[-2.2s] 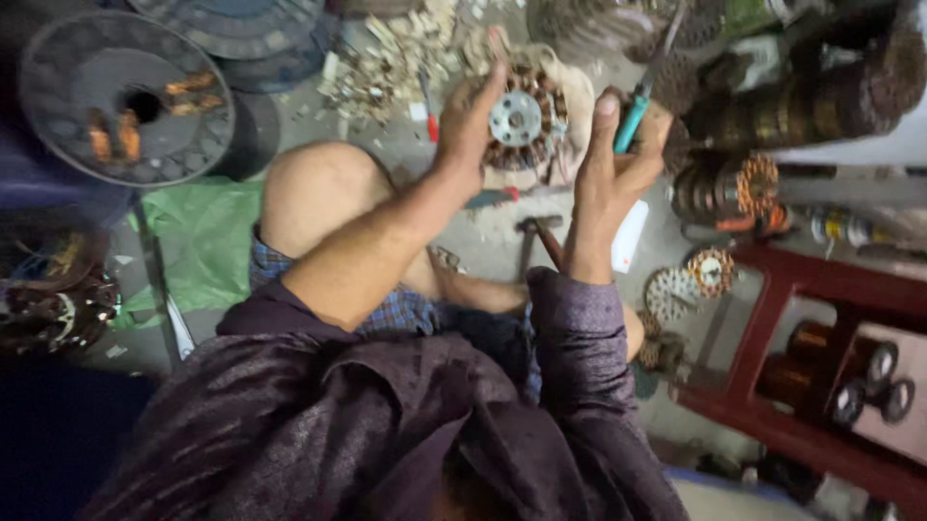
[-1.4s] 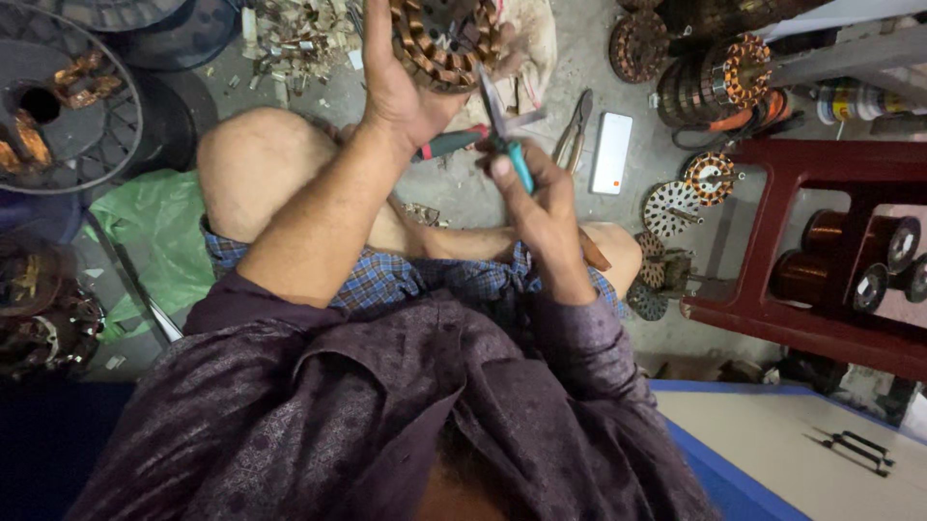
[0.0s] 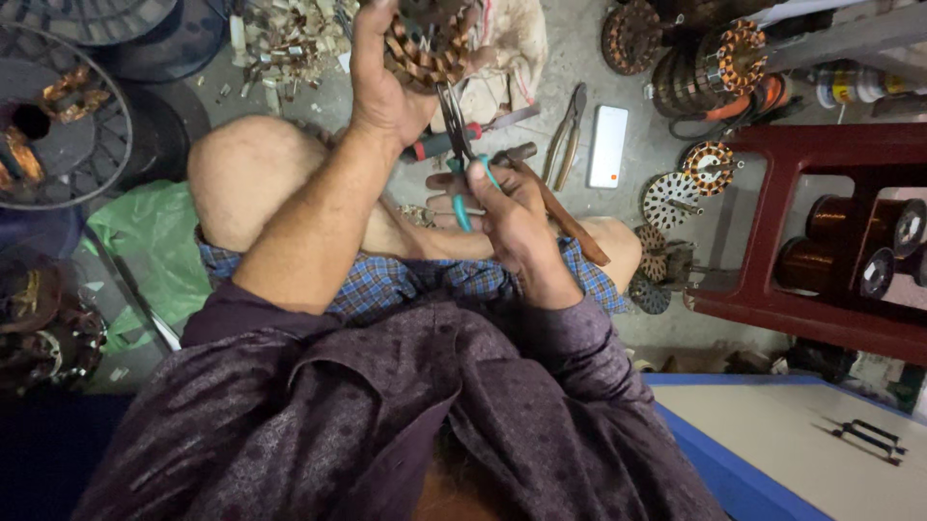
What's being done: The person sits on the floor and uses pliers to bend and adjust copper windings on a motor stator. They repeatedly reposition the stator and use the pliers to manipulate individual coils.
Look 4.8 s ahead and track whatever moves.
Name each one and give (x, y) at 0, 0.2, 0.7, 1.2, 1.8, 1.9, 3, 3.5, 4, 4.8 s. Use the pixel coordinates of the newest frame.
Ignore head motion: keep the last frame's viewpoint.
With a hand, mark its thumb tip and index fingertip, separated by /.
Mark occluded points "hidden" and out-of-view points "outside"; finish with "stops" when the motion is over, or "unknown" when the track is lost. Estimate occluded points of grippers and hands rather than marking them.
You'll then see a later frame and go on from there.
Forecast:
copper-wound motor stator with shaft: (430, 39) (441, 45) (431, 33) (396, 22) (438, 45) (443, 49) (465, 85) (470, 107) (470, 102) (477, 101)
teal-handled needle-nose pliers: (465, 159) (472, 158) (546, 97) (523, 105) (505, 111) (504, 117) (501, 152) (511, 168) (499, 177) (507, 163)
left hand: outside (414, 6)/outside outside outside (420, 12)/outside (441, 36)/outside (474, 71)/(488, 17) (470, 85)/(519, 43) (457, 76)/(512, 60) (469, 63)/(516, 69)
right hand: (482, 163)/(453, 177) (485, 155)/(462, 178) (516, 131)/(505, 124) unknown

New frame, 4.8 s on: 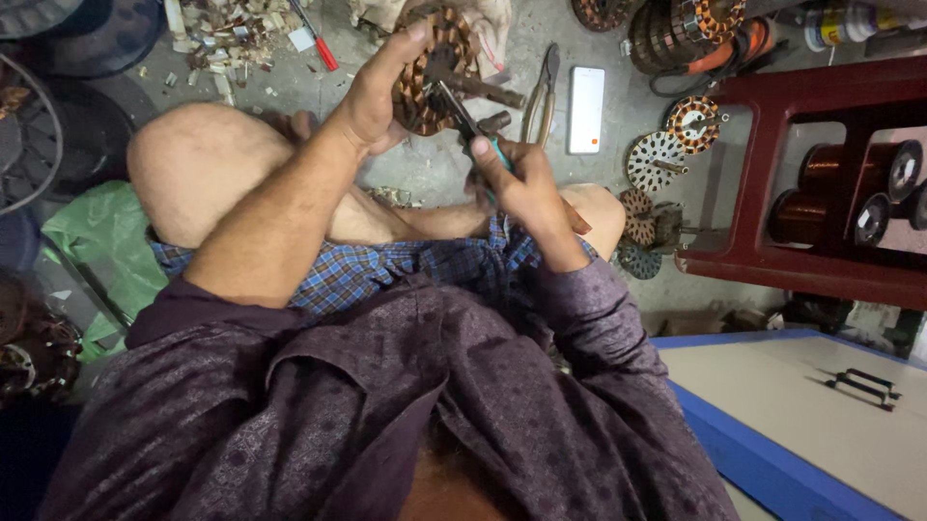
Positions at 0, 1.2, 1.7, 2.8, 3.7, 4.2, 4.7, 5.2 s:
copper-wound motor stator with shaft: (435, 71) (444, 98) (438, 84) (444, 92) (451, 109) (448, 96) (443, 114) (448, 101)
teal-handled needle-nose pliers: (475, 136) (479, 172) (484, 149) (487, 155) (490, 168) (490, 155) (479, 170) (487, 166)
left hand: (420, 30)/(473, 34) (443, 80)/(491, 51) (437, 38)/(467, 23) (446, 57)/(466, 37) (464, 94)/(492, 65) (453, 64)/(470, 39) (465, 102)/(490, 68) (451, 67)/(469, 39)
right hand: (478, 148)/(476, 180) (485, 170)/(490, 178) (475, 159)/(487, 157) (477, 163)/(486, 131) (481, 177)/(493, 178) (483, 167)/(492, 137) (475, 190)/(486, 205) (478, 176)/(499, 198)

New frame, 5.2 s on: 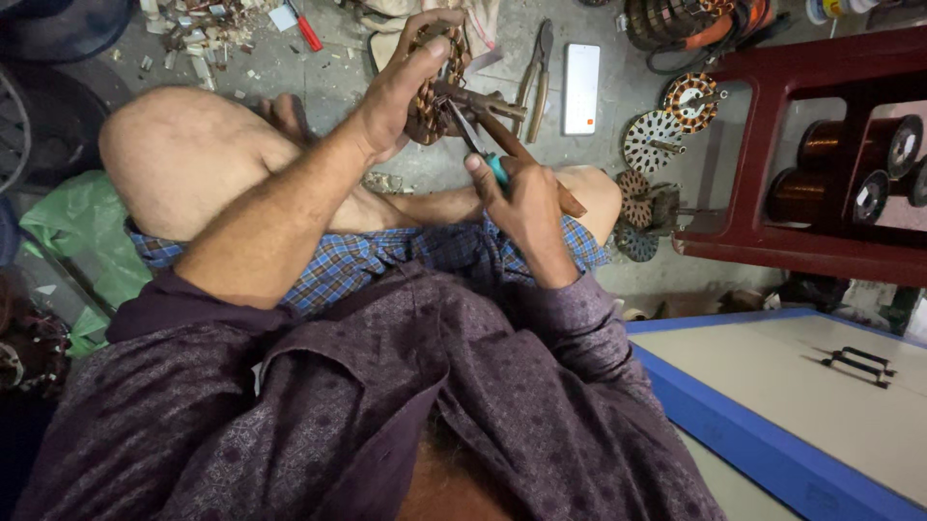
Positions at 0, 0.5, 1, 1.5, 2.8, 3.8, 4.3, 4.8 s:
copper-wound motor stator with shaft: (437, 84) (441, 95) (439, 104) (440, 93) (434, 85) (426, 82) (412, 69) (418, 59)
teal-handled needle-nose pliers: (479, 152) (471, 162) (478, 161) (476, 157) (479, 154) (514, 174) (509, 159) (442, 152)
left hand: (438, 47)/(458, 17) (445, 68)/(476, 34) (453, 89)/(480, 60) (440, 67)/(469, 31) (438, 72)/(458, 21) (416, 41)/(458, 18) (381, 8)/(447, 26) (379, 9)/(446, 8)
right hand: (470, 162)/(493, 185) (471, 161)/(470, 197) (462, 172)/(485, 178) (470, 164)/(477, 196) (468, 164)/(490, 180) (498, 189)/(519, 211) (495, 173)/(516, 184) (446, 154)/(463, 160)

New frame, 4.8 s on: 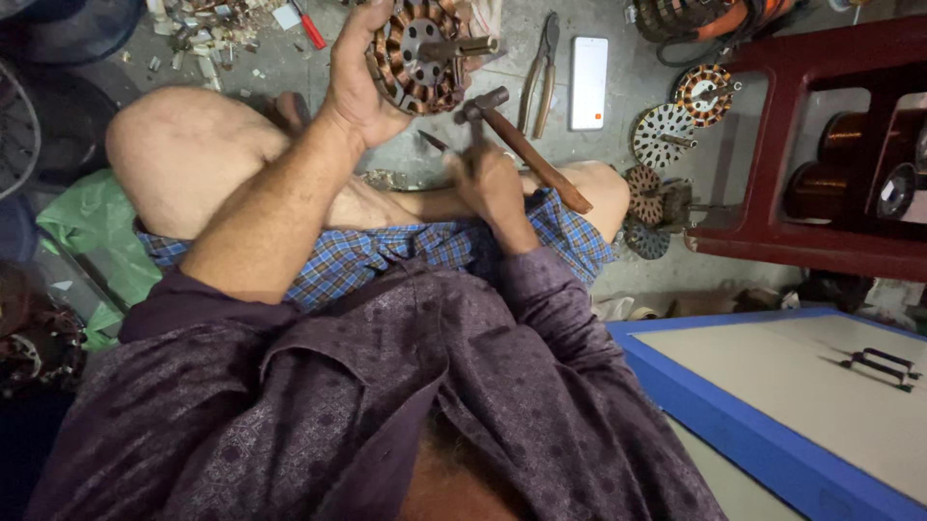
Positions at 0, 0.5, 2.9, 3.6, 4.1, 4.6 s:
copper-wound motor stator with shaft: (419, 55) (430, 63) (392, 117) (413, 119) (420, 6) (423, 8)
teal-handled needle-nose pliers: (446, 149) (422, 155) (422, 155) (430, 166) (470, 134) (478, 120)
left hand: (379, 6)/(447, 3) (415, 30)/(439, 15) (394, 96)/(372, 72) (421, 80)/(404, 73) outside outside
right hand: (450, 151)/(467, 157) (458, 105)/(472, 109) outside (429, 172)/(437, 146) (460, 150)/(474, 164) (471, 134)/(468, 145)

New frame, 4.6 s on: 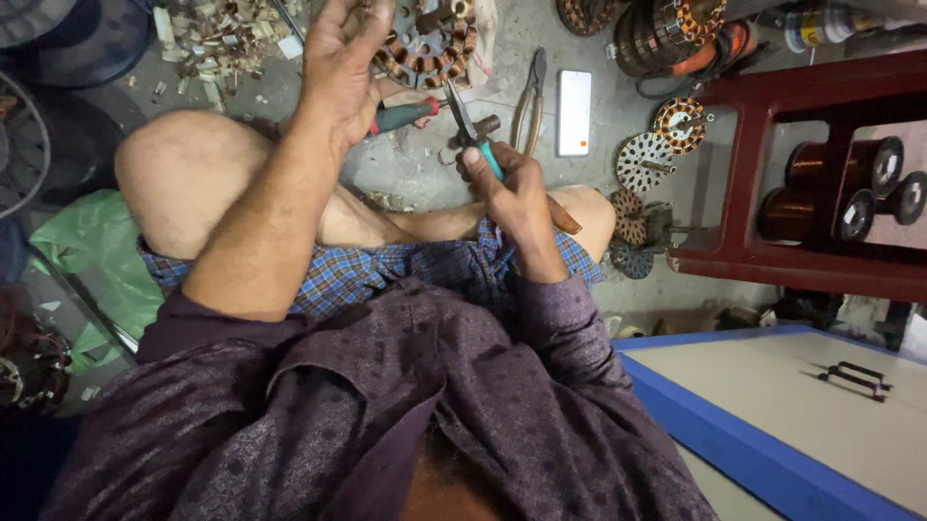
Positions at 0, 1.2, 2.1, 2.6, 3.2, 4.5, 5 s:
copper-wound motor stator with shaft: (424, 35) (417, 54) (410, 56) (377, 37) (403, 43) (419, 58) (383, 42)
teal-handled needle-nose pliers: (475, 139) (465, 157) (443, 106) (461, 123) (477, 137) (448, 151) (458, 120)
left hand: (382, 6)/outside (399, 28)/outside (403, 35)/(372, 5) (370, 27)/(351, 9) (385, 13)/outside (408, 26)/outside (374, 18)/(358, 9)
right hand: (468, 152)/(465, 163) (467, 163)/(455, 187) (418, 132)/(431, 122) unknown

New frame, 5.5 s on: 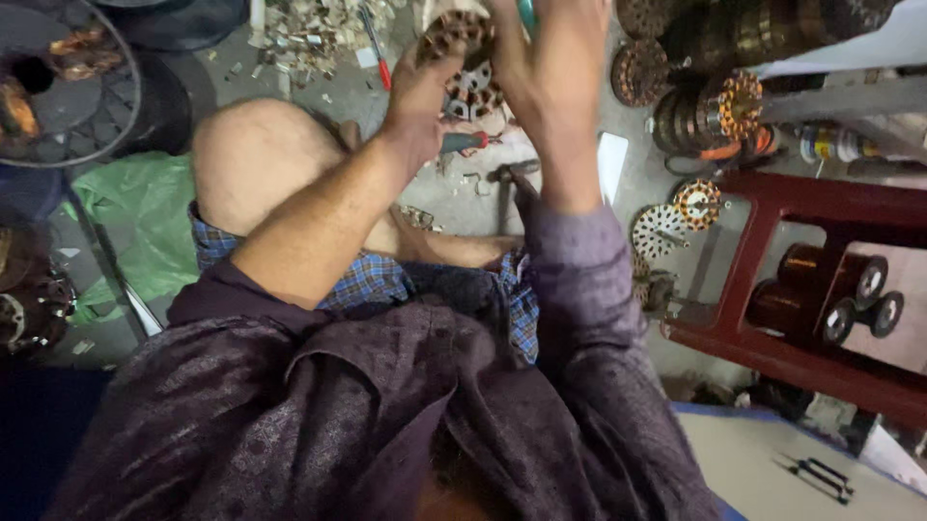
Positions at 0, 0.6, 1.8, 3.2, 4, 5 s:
copper-wound motor stator with shaft: (463, 65) (484, 81) (492, 95) (507, 110) (504, 114) (496, 107)
teal-handled needle-nose pliers: (538, 170) (536, 176) (527, 185) (510, 198) (516, 192) (513, 187)
left hand: (463, 55)/(453, 30) (478, 51)/(462, 34) (493, 69)/(482, 50) (513, 88)/(506, 70) (515, 86)/(496, 64) (511, 80)/(482, 64)

